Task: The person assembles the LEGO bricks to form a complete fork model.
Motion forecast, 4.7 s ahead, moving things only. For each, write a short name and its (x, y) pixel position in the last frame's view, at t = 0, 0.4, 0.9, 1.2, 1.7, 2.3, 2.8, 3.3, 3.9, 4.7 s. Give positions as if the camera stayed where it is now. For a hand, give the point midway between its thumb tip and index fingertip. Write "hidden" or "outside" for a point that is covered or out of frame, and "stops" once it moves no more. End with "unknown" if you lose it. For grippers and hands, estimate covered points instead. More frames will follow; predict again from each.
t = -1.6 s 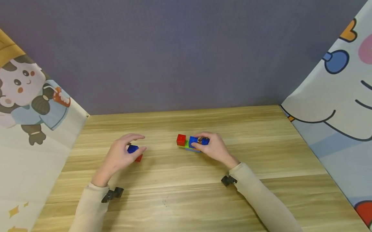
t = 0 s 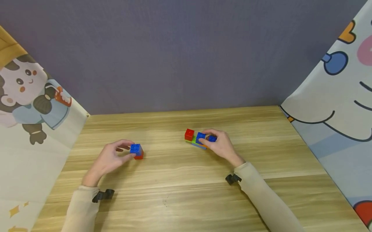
LEGO fork head with red and blue prongs: (200, 140) (200, 139) (201, 139) (200, 140) (201, 139) (200, 139) (201, 139) (200, 138) (199, 134) (189, 137)
blue and red LEGO handle stack: (137, 151) (147, 149) (161, 148) (169, 149) (180, 150) (183, 150) stops
left hand: (135, 151) (145, 148) (160, 147) (168, 148) (180, 148) (183, 147) (182, 148) (182, 149) stops
right hand: (202, 138) (202, 137) (202, 137) (202, 137) (202, 137) (202, 137) (203, 137) (202, 136) (201, 132) (191, 134)

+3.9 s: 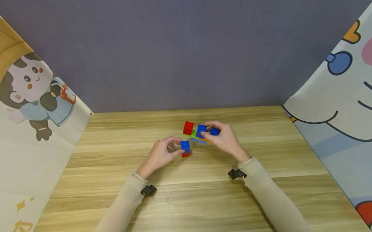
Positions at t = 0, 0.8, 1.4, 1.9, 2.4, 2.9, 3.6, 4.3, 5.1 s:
LEGO fork head with red and blue prongs: (201, 133) (191, 136) (188, 139) stops
right hand: (204, 131) (193, 133) (190, 137) stops

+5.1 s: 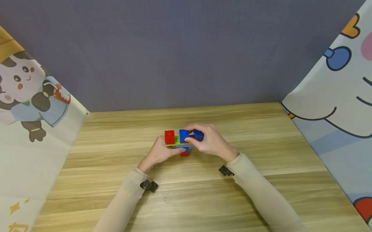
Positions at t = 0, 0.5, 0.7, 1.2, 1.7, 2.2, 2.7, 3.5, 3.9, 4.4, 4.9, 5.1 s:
LEGO fork head with red and blue prongs: (184, 138) (184, 139) (184, 140) (184, 139) (184, 140) (184, 140) (182, 138) (176, 133) (174, 132) (176, 132) (184, 134) (187, 135)
left hand: (185, 146) (185, 147) (184, 146) (183, 135) (184, 139) (184, 139) (182, 136) (174, 128) (170, 127) (173, 126) (182, 127) (184, 128)
right hand: (185, 136) (185, 138) (185, 138) (185, 138) (185, 138) (185, 139) (193, 131) (189, 148) (185, 149) (189, 151) (193, 156) (195, 156)

